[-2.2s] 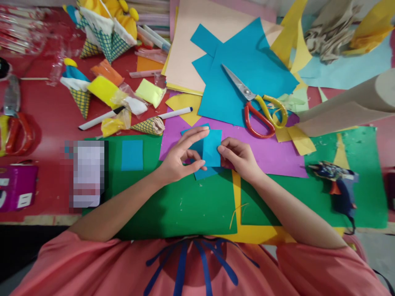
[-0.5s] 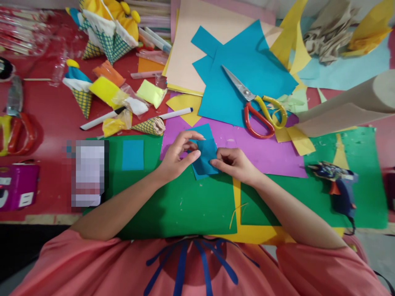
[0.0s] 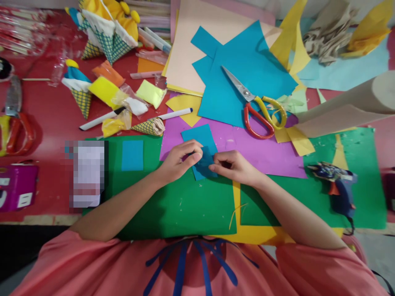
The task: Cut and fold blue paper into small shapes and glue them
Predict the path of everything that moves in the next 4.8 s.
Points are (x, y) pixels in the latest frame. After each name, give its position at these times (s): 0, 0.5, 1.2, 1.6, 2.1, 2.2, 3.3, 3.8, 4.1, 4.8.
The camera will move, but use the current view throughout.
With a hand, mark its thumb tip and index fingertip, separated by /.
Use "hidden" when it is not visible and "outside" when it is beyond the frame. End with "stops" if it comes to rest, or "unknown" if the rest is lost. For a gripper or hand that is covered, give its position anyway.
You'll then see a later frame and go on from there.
small creased blue paper square: (206, 160) (205, 162) (210, 148) (207, 144) (205, 143) (205, 143) (209, 149) (208, 150) (207, 152) (207, 154)
left hand: (201, 154)/(199, 161) (187, 152)/(199, 162) (201, 152)/(202, 148) (200, 150)/(203, 135) (198, 148)/(200, 129) (196, 148)/(199, 129) (202, 153)/(195, 146) (204, 155)/(203, 138) (204, 153)/(206, 144) (204, 151)/(207, 145)
right hand: (209, 169)/(225, 172) (213, 163)/(231, 172) (222, 146)/(229, 158) (218, 147)/(220, 141) (224, 153)/(212, 151) (218, 157)/(210, 150) (217, 151)/(228, 146) (213, 152)/(227, 147) (211, 154)/(219, 142) (212, 154)/(213, 143)

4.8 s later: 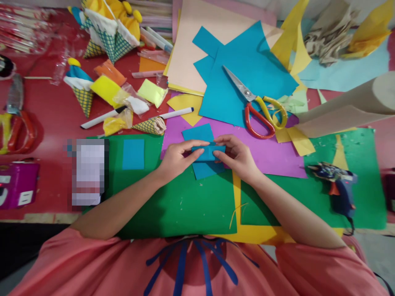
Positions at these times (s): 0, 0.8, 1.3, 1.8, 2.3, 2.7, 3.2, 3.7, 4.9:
left hand: (205, 150)/(208, 144) (206, 153)/(208, 149) (205, 152)/(208, 149) (204, 150)/(206, 148) (203, 150)/(207, 147) (204, 151)/(207, 149) (207, 158)/(209, 150) (207, 157)/(208, 146) (206, 153)/(205, 142)
right hand: (213, 153)/(214, 142) (212, 155)/(211, 145) (212, 154)/(211, 145) (214, 151)/(216, 155) (214, 150)/(217, 156) (215, 150)/(216, 157) (212, 155)/(211, 158) (212, 156)/(211, 158) (212, 157)/(214, 161)

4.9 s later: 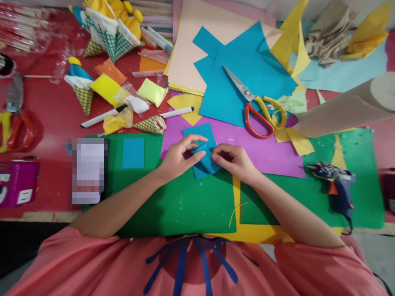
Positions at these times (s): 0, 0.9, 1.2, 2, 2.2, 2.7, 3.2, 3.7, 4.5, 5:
small creased blue paper square: (207, 157) (209, 151) (208, 153) (207, 153) (207, 153) (205, 155) (205, 156) (211, 150) (211, 149) (213, 147)
left hand: (205, 152)/(205, 142) (206, 153)/(204, 133) (204, 150)/(201, 132) (202, 148)/(202, 133) (202, 148)/(201, 133) (200, 146)/(197, 132) (198, 143)/(197, 135) (205, 149)/(199, 153) (206, 149)/(198, 156) (207, 152)/(196, 160)
right hand: (212, 156)/(214, 161) (215, 150)/(218, 155) (212, 152)/(218, 157) (212, 153)/(216, 158) (212, 155)/(216, 159) (211, 157)/(216, 161) (210, 158)/(216, 163) (214, 150)/(220, 155) (216, 148)/(222, 154) (217, 147)/(222, 153)

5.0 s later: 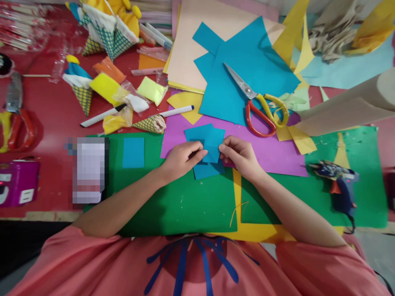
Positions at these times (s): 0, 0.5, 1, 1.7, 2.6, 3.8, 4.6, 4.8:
small creased blue paper square: (214, 146) (214, 146) (217, 140) (216, 140) (223, 141) (216, 144) (217, 147) (220, 146)
left hand: (208, 151)/(197, 159) (208, 151)/(197, 158) (202, 149)/(194, 159) (207, 150)/(199, 160) (215, 154)/(214, 138) (204, 139)/(203, 129) (210, 144)/(207, 138) (211, 146)/(207, 136)
right hand: (218, 146)/(223, 152) (217, 145)/(223, 151) (222, 141)/(227, 148) (220, 145)/(223, 152) (217, 150)/(228, 156) (213, 156)/(219, 156) (216, 151)/(218, 157) (219, 146)/(220, 153)

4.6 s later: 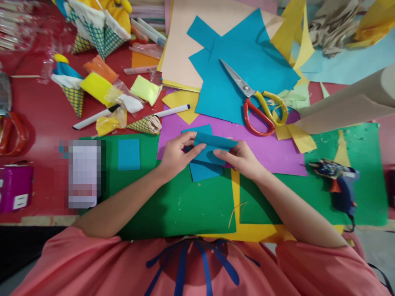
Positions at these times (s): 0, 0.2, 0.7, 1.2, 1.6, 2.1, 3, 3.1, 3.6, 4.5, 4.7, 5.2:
small creased blue paper square: (214, 148) (217, 147) (219, 141) (221, 146) (220, 150) (214, 158) (211, 154) (213, 155) (218, 151) (215, 136) stops
left hand: (206, 145)/(204, 139) (208, 147)/(204, 136) (207, 151)/(212, 140) (206, 152)/(216, 141) (203, 151)/(213, 148) (208, 156)/(211, 158) (200, 144)/(205, 140) (203, 146)/(207, 143) (208, 147)/(205, 146) (213, 141)/(208, 154) (211, 139)/(208, 153) (213, 140)/(204, 123)
right hand: (212, 152)/(215, 158) (216, 147)/(217, 153) (218, 142)/(221, 153) (221, 141)/(220, 151) (221, 143)/(218, 146) (216, 147)/(214, 149) (216, 147)/(216, 151) (217, 146)/(217, 151) (233, 134)/(229, 136) (225, 138)/(224, 135) (218, 144)/(218, 135) (221, 144)/(220, 142)

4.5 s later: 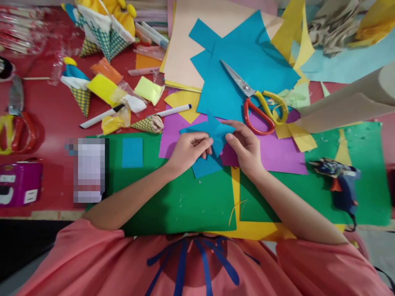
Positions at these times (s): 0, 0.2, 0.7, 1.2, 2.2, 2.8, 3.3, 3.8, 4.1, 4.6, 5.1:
small creased blue paper square: (215, 134) (213, 132) (213, 134) (212, 144) (211, 150) (211, 156) (210, 153) (211, 150) stops
left hand: (213, 139)/(209, 152) (211, 137)/(208, 150) (213, 138)/(205, 121) (215, 149)/(206, 154) (213, 149)/(217, 142) (217, 151)/(218, 147) (216, 147)/(215, 143) (210, 143)/(213, 139) (210, 146)/(216, 140) (212, 147)/(212, 140) (212, 147)/(214, 142)
right hand: (225, 136)/(224, 133) (219, 142)/(219, 134) (221, 142)/(220, 140) (223, 139)/(222, 133) (221, 147)/(222, 131) (216, 152)/(217, 132) (217, 147)/(219, 132) (217, 148)/(217, 132) (215, 147)/(215, 141) (218, 145)/(218, 142) (218, 143)/(219, 144)

